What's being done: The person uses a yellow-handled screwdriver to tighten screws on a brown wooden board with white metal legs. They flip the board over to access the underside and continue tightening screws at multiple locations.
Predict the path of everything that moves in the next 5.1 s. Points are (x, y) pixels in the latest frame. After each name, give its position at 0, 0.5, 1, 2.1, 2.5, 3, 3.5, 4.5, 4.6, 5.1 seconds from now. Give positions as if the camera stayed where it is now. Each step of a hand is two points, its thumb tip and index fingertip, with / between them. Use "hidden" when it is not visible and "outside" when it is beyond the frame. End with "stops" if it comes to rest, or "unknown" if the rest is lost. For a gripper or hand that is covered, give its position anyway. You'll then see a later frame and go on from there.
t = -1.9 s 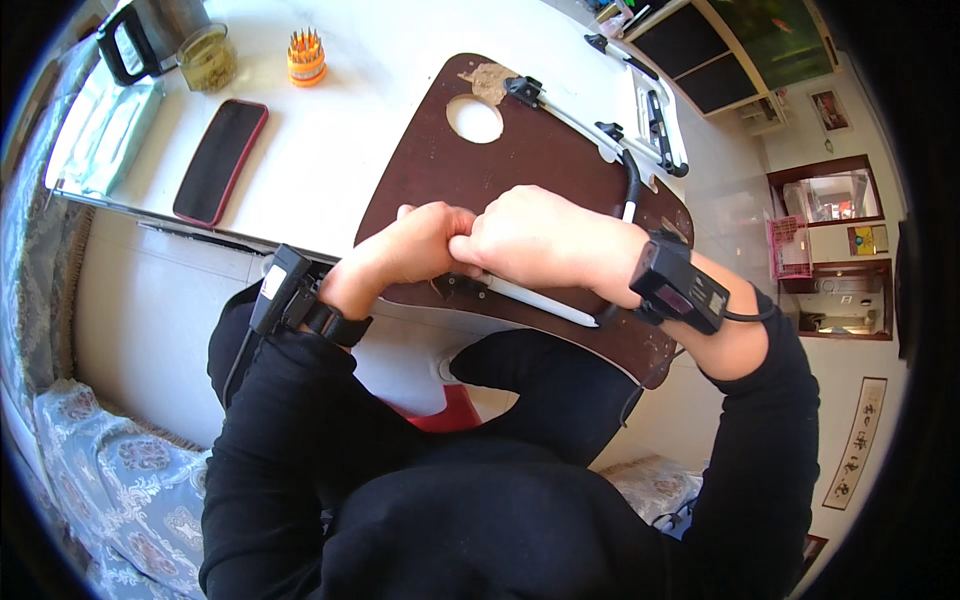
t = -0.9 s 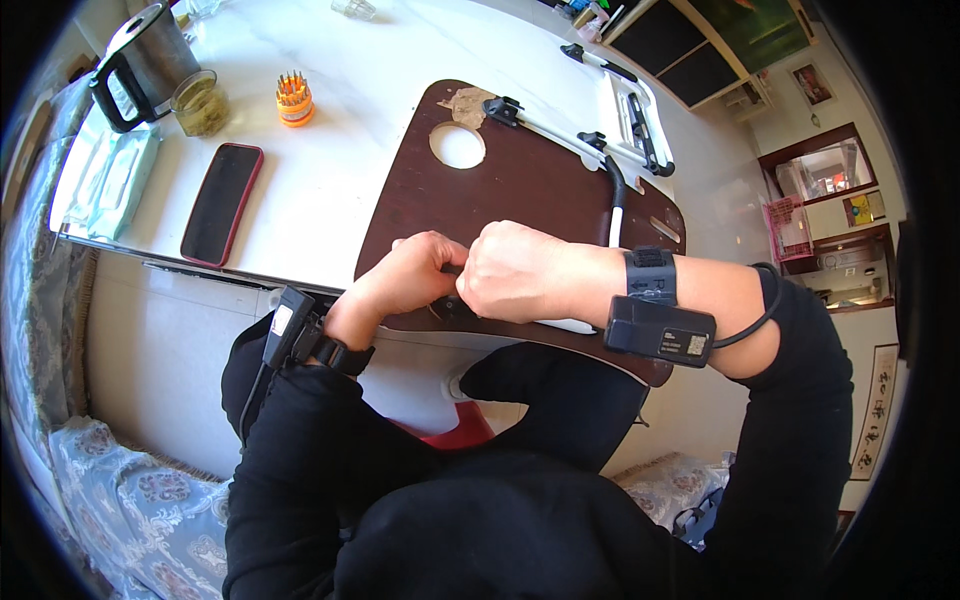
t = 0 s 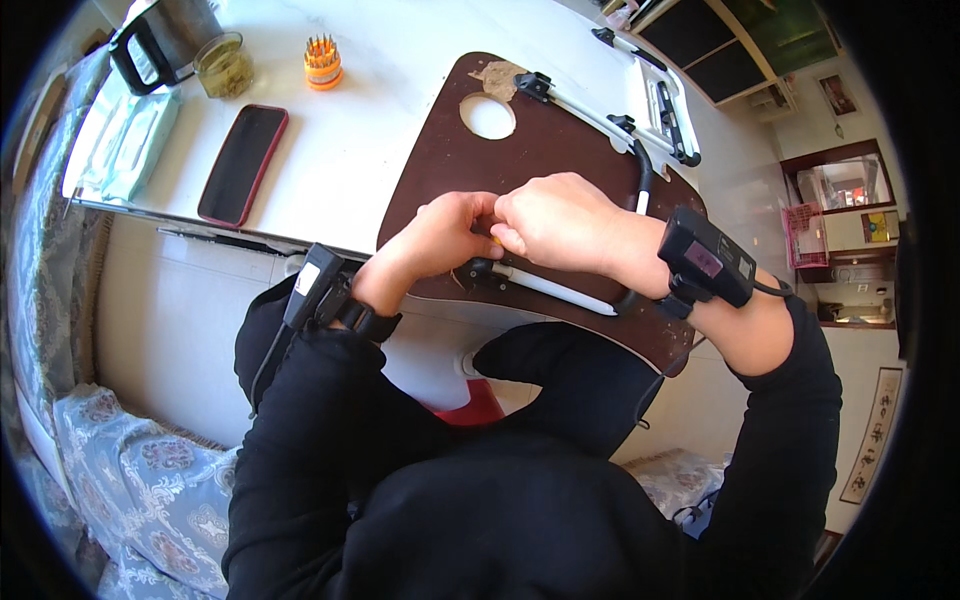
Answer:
yellow and black screwdriver: (498, 240) (505, 211) hidden hidden (491, 241) (489, 240) (487, 239) (487, 272) stops
left hand: (500, 251)/(509, 229) (504, 248)/(504, 230) (495, 260)/(502, 243) (498, 252)/(503, 242) (501, 252)/(506, 236) (500, 248)/(510, 229) (497, 255)/(507, 238) (464, 244)/(505, 231) (474, 253)/(504, 239) (493, 279)/(496, 254)
right hand: (501, 235)/(520, 236) (504, 230)/(516, 223) (498, 271)/(496, 259) (504, 250)/(504, 243) (497, 248)/(498, 233) (502, 245)/(494, 239) (502, 240)/(498, 231) (510, 281)/(504, 277) (515, 282)/(501, 278) (490, 266)/(520, 259)

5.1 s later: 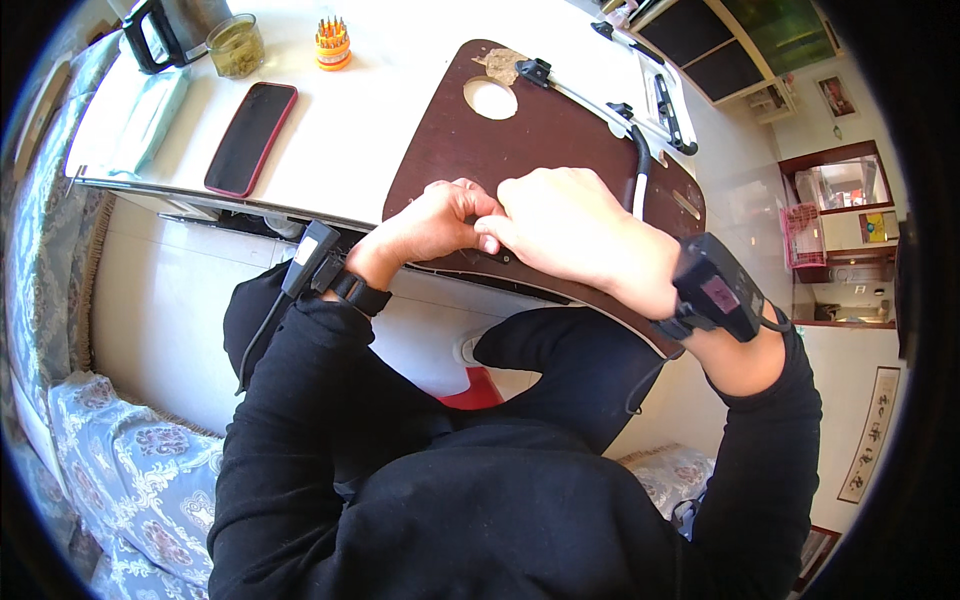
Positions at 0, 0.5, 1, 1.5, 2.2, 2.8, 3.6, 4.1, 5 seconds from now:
yellow and black screwdriver: (490, 234) (489, 227) (488, 220) (499, 225) (491, 219) (488, 217) (485, 214) (491, 207) (503, 202)
left hand: (496, 253)/(499, 229) (495, 257)/(503, 241) (494, 251)/(502, 232) (488, 208)/(498, 206) (494, 228)/(500, 211) (495, 234)/(502, 225) (494, 228)/(497, 200) (500, 219)/(506, 206) (501, 220)/(502, 200)
right hand: (494, 234)/(523, 230) (514, 245)/(529, 243) (500, 226)/(500, 221) (520, 246)/(499, 243) (503, 213)/(496, 200) (503, 228)/(498, 219) (503, 220)/(489, 206) (515, 209)/(495, 192) (500, 208)/(496, 198)

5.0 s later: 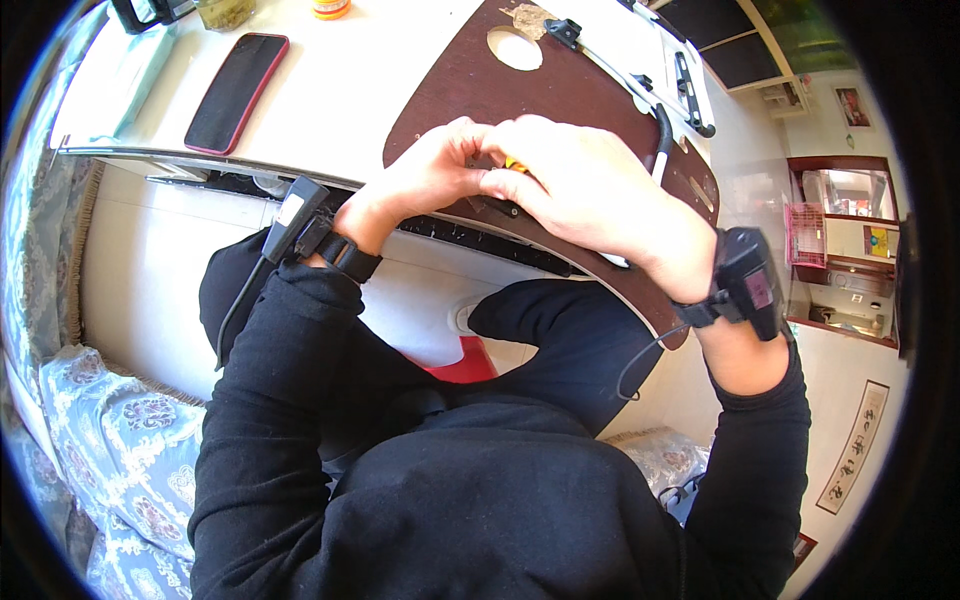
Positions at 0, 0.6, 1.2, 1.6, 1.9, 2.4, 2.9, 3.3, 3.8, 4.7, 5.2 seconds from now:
yellow and black screwdriver: (514, 165) (578, 140) (568, 173) (568, 174) (551, 173) (551, 177) (551, 181) (551, 185) hidden hidden (543, 179)
brown wooden lap table with white metal legs: (552, 126) (573, 133) (583, 135) (583, 136) (582, 138) (582, 136) (583, 135) (583, 140) (574, 134) stops
left hand: (509, 185)/(511, 163) (497, 197)/(513, 173) (493, 205)/(507, 178) (494, 204)/(508, 177) (493, 205)/(505, 178) (525, 182)/(537, 172) (538, 185)/(543, 177) (530, 186)/(542, 183) (534, 185)/(548, 175) (528, 183)/(540, 173) (528, 187)/(536, 172)
right hand: (511, 172)/(506, 160) (595, 150)/(578, 138) (568, 174)/(577, 168) (570, 174)/(579, 168) (561, 177)/(566, 170) (547, 180)/(546, 174) (540, 179)/(557, 180) (561, 180)/(567, 178) (542, 185)/(584, 208) (547, 187)/(562, 183) (538, 185)/(564, 190)

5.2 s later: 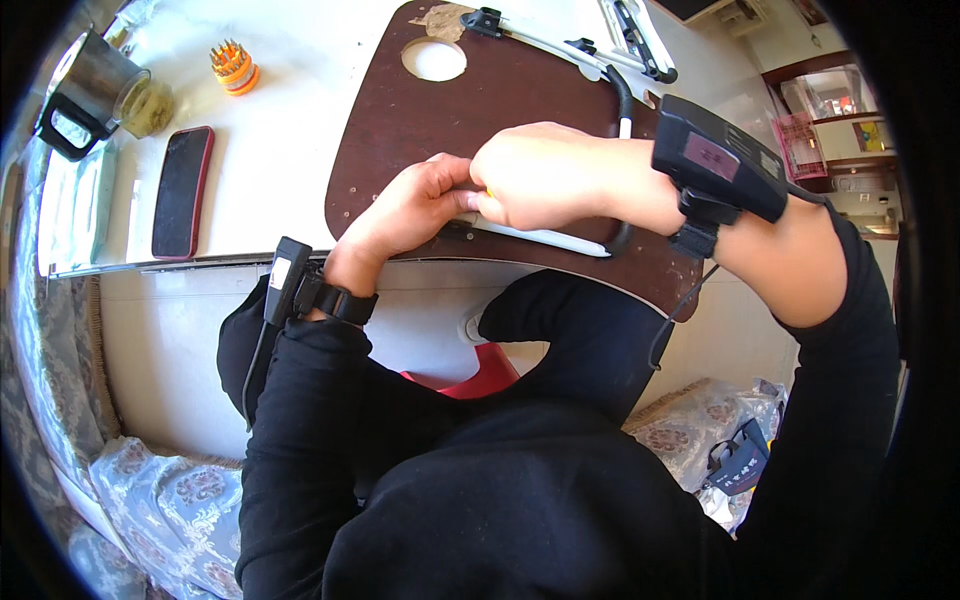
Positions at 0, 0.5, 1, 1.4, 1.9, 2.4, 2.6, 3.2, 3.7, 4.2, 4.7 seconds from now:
yellow and black screwdriver: (487, 195) hidden hidden hidden (494, 173) (494, 181) (494, 184) (480, 172) (511, 191) (545, 212) (521, 230)
left hand: (481, 203)/(487, 183) (474, 192)/(485, 181) (481, 202)/(487, 188) (487, 199)/(489, 187) (485, 194)/(487, 185) (481, 202)/(486, 189) (483, 193)/(488, 185) (484, 198)/(488, 181) (481, 182)/(490, 172) (484, 174)/(507, 168) (490, 174)/(509, 169)
right hand: (482, 205)/(515, 199) (490, 194)/(504, 185) (493, 194)/(493, 186) (494, 188)/(498, 178) (501, 181)/(491, 174) (498, 194)/(479, 182) (502, 192)/(488, 181) (495, 185)/(485, 180) (479, 179)/(486, 161) (555, 213)/(552, 196) (532, 240)/(531, 222)

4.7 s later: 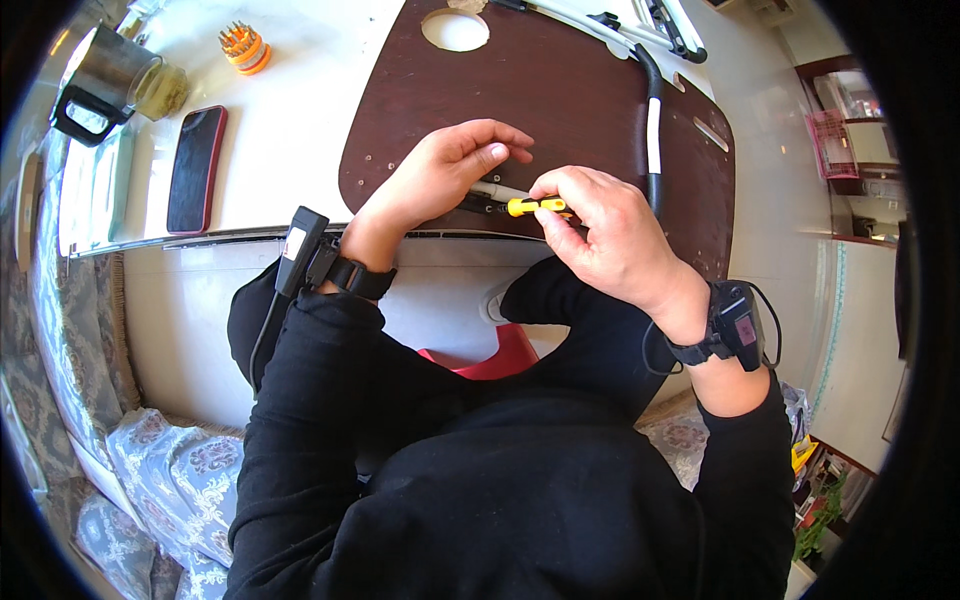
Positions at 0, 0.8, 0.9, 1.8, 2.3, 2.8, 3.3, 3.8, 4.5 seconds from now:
yellow and black screwdriver: (535, 206) (493, 208) (496, 207) (523, 194) (516, 193) (510, 191) (504, 190) (514, 179) hidden
left hand: (506, 147)/(527, 143) (492, 178)/(513, 167) (488, 188)/(510, 176) (502, 202)/(515, 194) (505, 211)/(516, 197) (509, 209)/(516, 194) (507, 200)/(512, 191) (505, 199)/(508, 193) (503, 211)/(509, 196)
right hand: (547, 217)/(546, 198) (517, 213)/(505, 200) (518, 211)/(503, 204) (540, 216)/(526, 208) (516, 217)/(523, 209) (510, 212)/(492, 210) (520, 194)/(528, 187) (525, 200)/(525, 189) (510, 208)/(491, 191)

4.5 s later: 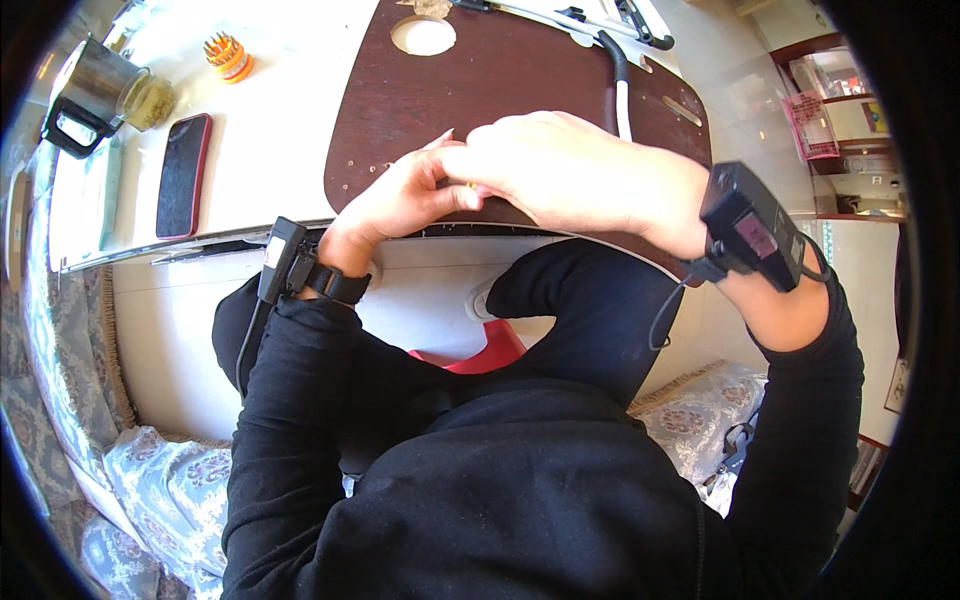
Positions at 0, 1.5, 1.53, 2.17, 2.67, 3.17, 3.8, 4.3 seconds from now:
yellow and black screwdriver: hidden (507, 152) (514, 145) (477, 141) (470, 138) (458, 144) (464, 136) (475, 130)
brown wooden lap table with white metal legs: (514, 105) (514, 105) (514, 105) (508, 111) (497, 114) (498, 116) (497, 116) hidden
left hand: (479, 199)/(483, 184) (452, 137)/(471, 130) (445, 131)/(465, 122) (419, 166)/(424, 156) (424, 168)/(426, 157) stops
right hand: (482, 189)/(463, 175) (528, 144)/(516, 132) (534, 133)/(519, 120) (494, 139)/(487, 135) (490, 132)/(480, 124) (484, 135)/(473, 128) (481, 128)/(475, 119) (482, 114)/(488, 117)

